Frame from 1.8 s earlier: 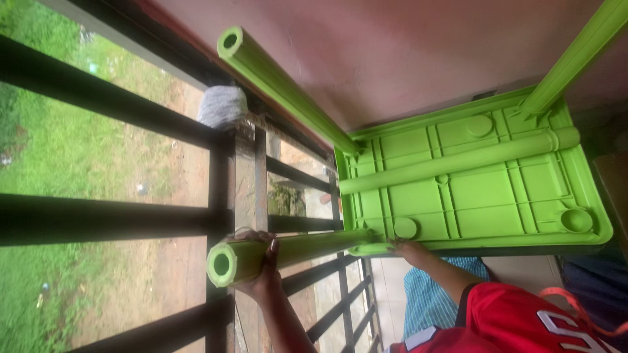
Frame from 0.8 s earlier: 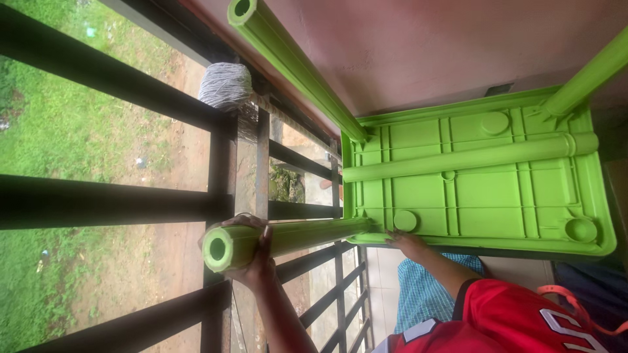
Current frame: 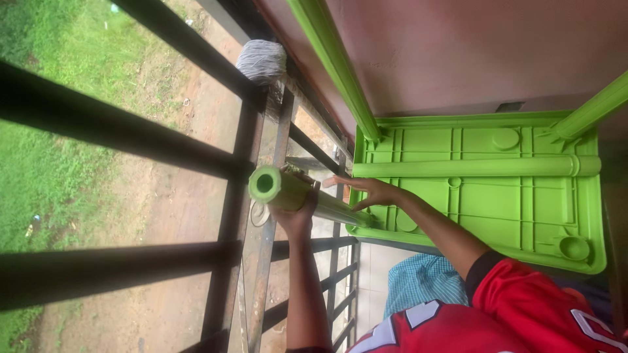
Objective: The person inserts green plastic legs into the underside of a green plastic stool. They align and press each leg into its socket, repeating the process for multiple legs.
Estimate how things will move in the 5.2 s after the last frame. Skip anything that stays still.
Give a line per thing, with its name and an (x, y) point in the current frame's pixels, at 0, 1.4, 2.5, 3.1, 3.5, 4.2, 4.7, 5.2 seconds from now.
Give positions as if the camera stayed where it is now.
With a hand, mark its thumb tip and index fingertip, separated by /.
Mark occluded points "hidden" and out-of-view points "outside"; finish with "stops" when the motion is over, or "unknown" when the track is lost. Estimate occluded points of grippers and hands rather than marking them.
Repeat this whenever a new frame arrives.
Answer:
green plastic leg: (322, 204) (312, 211) (318, 219) (312, 206) (305, 215) (315, 223) (319, 213) (313, 204)
left hand: (318, 188)/(287, 168) (317, 201)/(296, 196) (311, 195)/(259, 175) (303, 205)/(282, 178) (301, 220)/(289, 181) (306, 207)/(293, 201) (304, 178)/(252, 154) (306, 182)/(282, 162)
right hand: (351, 213)/(337, 180) (317, 226)/(317, 191) (315, 220)/(296, 205) (303, 218)/(293, 190) (299, 223)/(298, 185) (304, 222)/(295, 191) (304, 210)/(282, 176) (301, 208)/(294, 178)

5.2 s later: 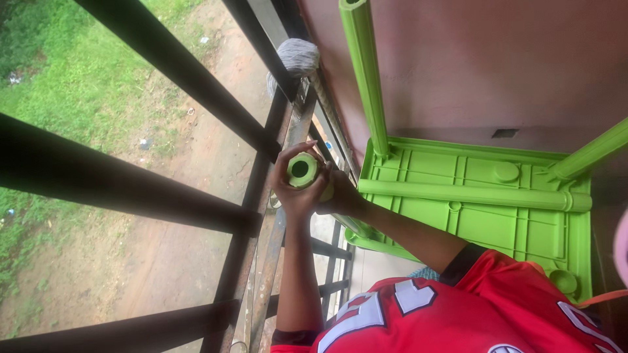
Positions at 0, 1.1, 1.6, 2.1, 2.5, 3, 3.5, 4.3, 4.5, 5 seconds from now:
green plastic leg: (327, 196) (304, 198) (292, 188) (306, 199) (316, 196) (321, 197) (322, 203) (326, 208) (324, 208) (321, 201)
left hand: (327, 168)/(308, 146) (286, 166)/(245, 144) (293, 157)/(256, 126) (288, 145)/(242, 125) (300, 154)/(281, 137) (311, 160)/(267, 129) (314, 160)/(283, 133) (319, 151)/(271, 130) (324, 159)/(282, 133) (317, 159)/(269, 122)
right hand: (310, 205)/(306, 177) (271, 209)/(257, 180) (266, 192)/(268, 165) (276, 206)/(257, 185) (282, 201)/(279, 169) (299, 201)/(295, 162) (302, 201)/(298, 174) (305, 197)/(302, 152) (305, 200)/(304, 158) (309, 196)/(307, 153)

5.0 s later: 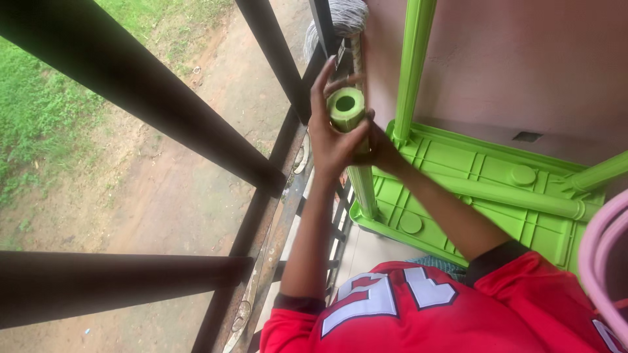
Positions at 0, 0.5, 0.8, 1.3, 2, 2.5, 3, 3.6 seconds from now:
green plastic leg: (358, 165) (362, 171) (367, 169) (365, 164) (347, 158) (345, 169) (348, 173) (354, 166)
green plastic leg: (496, 195) (496, 195) (496, 195) (496, 195) (496, 195) (496, 195) (560, 159) (578, 174)
green plastic stool: (488, 208) (488, 208) (488, 208) (488, 208) (488, 208) (486, 191) (500, 193) (467, 199)
left hand: (376, 115)/(333, 64) (375, 112)/(350, 69) (380, 132)/(385, 77) (385, 111)/(348, 87) (324, 111)/(297, 106) (304, 119)/(281, 116) (308, 126)/(284, 125) (311, 111)/(283, 106)
right hand: (341, 159)/(347, 116) (339, 159)/(348, 120) (337, 153)/(361, 124) (374, 174)/(363, 149) (492, 214)/(514, 219) (519, 227)/(548, 241) (468, 204)/(481, 176) (469, 204)/(469, 190)

